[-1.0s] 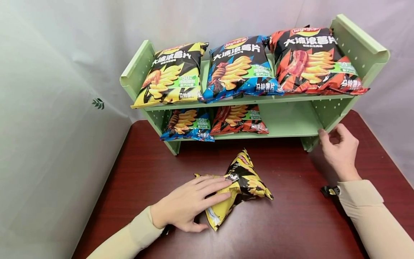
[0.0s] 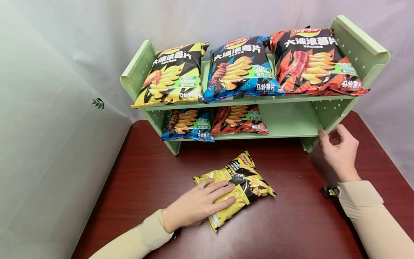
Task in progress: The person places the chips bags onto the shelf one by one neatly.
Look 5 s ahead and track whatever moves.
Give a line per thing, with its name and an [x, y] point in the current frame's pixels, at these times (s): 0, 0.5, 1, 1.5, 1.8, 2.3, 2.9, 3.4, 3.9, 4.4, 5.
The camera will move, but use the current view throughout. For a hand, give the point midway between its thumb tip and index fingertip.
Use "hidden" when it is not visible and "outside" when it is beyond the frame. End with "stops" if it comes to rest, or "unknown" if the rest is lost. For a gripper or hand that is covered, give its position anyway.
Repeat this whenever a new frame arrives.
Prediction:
yellow and black chips bag: [234, 189] [235, 187] [236, 185] [237, 187] [235, 186] [232, 187] [235, 184] [236, 180] [239, 183] [236, 182] [235, 182]
left hand: [223, 203] [224, 202] [223, 197] [220, 196] [216, 194] [213, 188] [217, 181] [221, 180] [221, 183] [213, 182] [202, 176]

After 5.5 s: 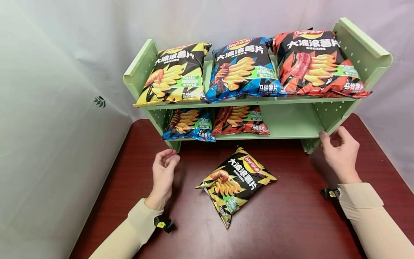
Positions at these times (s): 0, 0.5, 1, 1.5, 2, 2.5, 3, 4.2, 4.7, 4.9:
left hand: [171, 154] [164, 140] [166, 136] stops
right hand: [324, 134] [325, 134] [325, 134] [320, 147] [274, 177] [232, 201] [213, 196] [228, 202] stops

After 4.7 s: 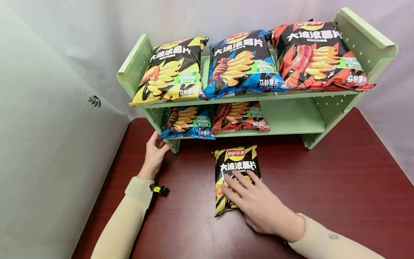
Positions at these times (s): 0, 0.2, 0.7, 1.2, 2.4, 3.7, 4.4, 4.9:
yellow and black chips bag: [238, 179] [239, 179] [238, 179] [238, 179] [240, 182] [275, 187] [298, 144] [301, 121]
right hand: [229, 199] [227, 198] [226, 197] [231, 190] [240, 192] [287, 212] [308, 157] [305, 125]

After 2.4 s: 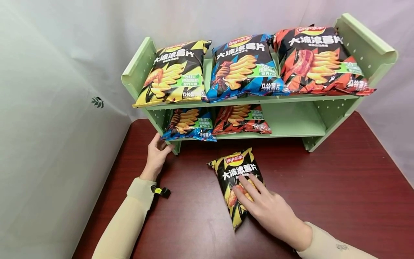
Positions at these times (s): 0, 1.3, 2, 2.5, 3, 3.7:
yellow and black chips bag: [241, 184] [277, 190] [299, 147] [301, 124] [296, 116] [289, 118]
right hand: [241, 194] [288, 214] [309, 160] [306, 128] [297, 110] [290, 118]

